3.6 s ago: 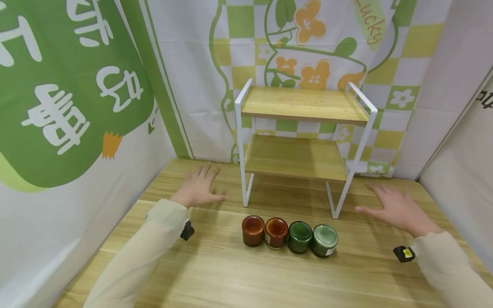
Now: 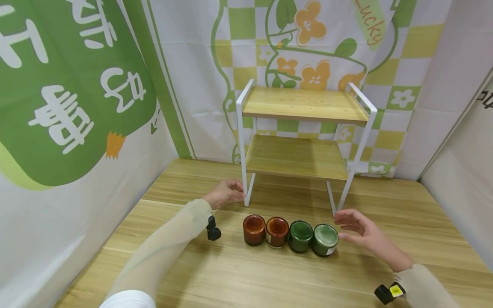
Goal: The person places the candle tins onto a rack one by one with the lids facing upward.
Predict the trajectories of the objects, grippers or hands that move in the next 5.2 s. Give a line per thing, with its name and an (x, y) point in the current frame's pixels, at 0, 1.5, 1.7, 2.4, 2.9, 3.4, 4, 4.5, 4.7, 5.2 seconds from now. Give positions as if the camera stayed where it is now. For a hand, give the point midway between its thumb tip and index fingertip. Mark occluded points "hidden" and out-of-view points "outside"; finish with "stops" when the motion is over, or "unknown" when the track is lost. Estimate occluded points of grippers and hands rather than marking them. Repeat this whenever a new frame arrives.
green candle jar with black lid: (324, 240) (325, 240) (325, 240) (324, 240) (331, 234) (335, 215) (329, 211) (324, 210) stops
right hand: (329, 222) (316, 234) (315, 235) (313, 236) (320, 229) (326, 208) (321, 204) (317, 202) stops

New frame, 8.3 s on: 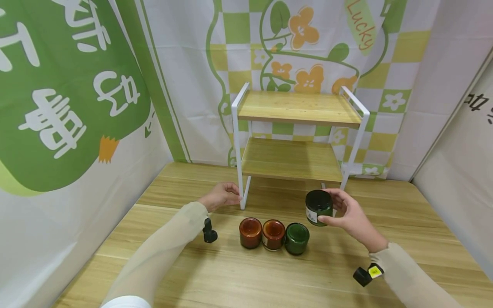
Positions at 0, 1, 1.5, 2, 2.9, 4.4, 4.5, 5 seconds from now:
green candle jar with black lid: (319, 208) (321, 195) (316, 169) (310, 131) (287, 82) (259, 94) (258, 94) (255, 98)
right hand: (312, 203) (315, 191) (311, 166) (305, 128) (280, 80) (254, 91) (253, 92) (251, 95)

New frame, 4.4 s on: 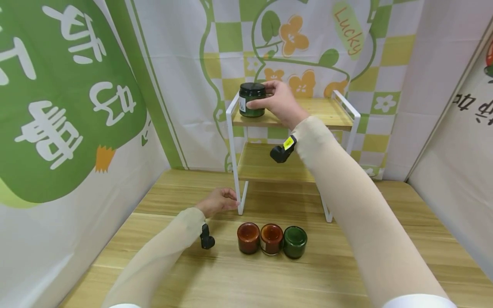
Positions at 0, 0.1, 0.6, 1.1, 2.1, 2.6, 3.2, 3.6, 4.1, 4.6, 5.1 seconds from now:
right hand: (248, 97) (247, 98) (245, 101) (244, 102) (255, 79) (281, 79) (305, 147) (301, 177) (297, 198) (294, 218) (289, 231)

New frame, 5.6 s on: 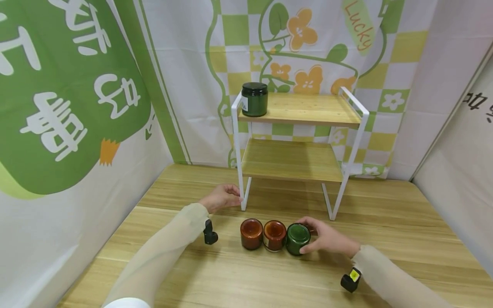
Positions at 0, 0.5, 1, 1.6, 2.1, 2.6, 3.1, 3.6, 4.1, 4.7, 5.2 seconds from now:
green candle jar with black lid: (298, 240) (298, 239) (305, 217) (307, 195) (305, 180) (304, 166) (307, 162) stops
right hand: (289, 234) (287, 236) (295, 213) (299, 190) (298, 175) (298, 163) (299, 158) stops

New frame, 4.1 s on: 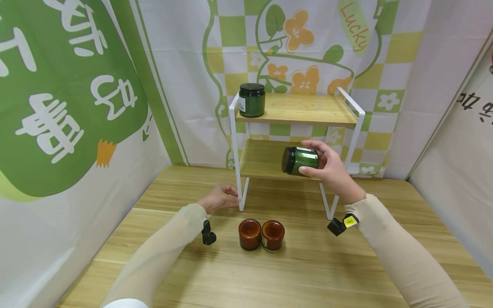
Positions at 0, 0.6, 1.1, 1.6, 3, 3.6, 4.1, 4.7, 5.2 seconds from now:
green candle jar with black lid: (300, 161) (303, 160) (302, 160) (301, 161) (303, 146) (307, 95) (296, 84) (285, 91) (282, 97)
right hand: (293, 156) (295, 156) (294, 157) (293, 158) (298, 141) (301, 91) (290, 79) (280, 87) (278, 92)

